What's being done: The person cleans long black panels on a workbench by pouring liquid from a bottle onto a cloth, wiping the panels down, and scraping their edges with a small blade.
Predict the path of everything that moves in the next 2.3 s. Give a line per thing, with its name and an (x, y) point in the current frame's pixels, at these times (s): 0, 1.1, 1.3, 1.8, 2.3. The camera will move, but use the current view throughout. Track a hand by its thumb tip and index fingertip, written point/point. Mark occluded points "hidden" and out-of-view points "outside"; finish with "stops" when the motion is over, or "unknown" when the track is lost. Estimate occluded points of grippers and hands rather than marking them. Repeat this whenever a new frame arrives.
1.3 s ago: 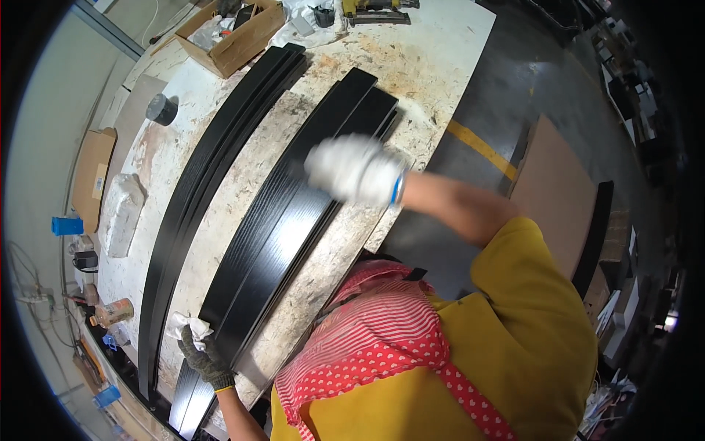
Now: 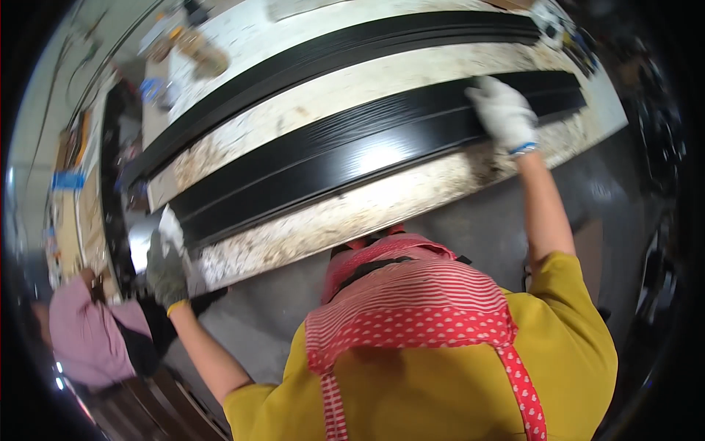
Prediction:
white cloth: (174, 237) (156, 272) (156, 275) (168, 283) (141, 242)
left hand: (167, 242)/(161, 232) (151, 265)/(139, 252) (149, 265)/(140, 255) (156, 275)/(153, 268) (147, 249)/(146, 224)
right hand: (464, 100)/(470, 103) (188, 231)/(198, 229) (171, 230)/(180, 227) (151, 258)/(153, 255) (269, 108)/(277, 101)

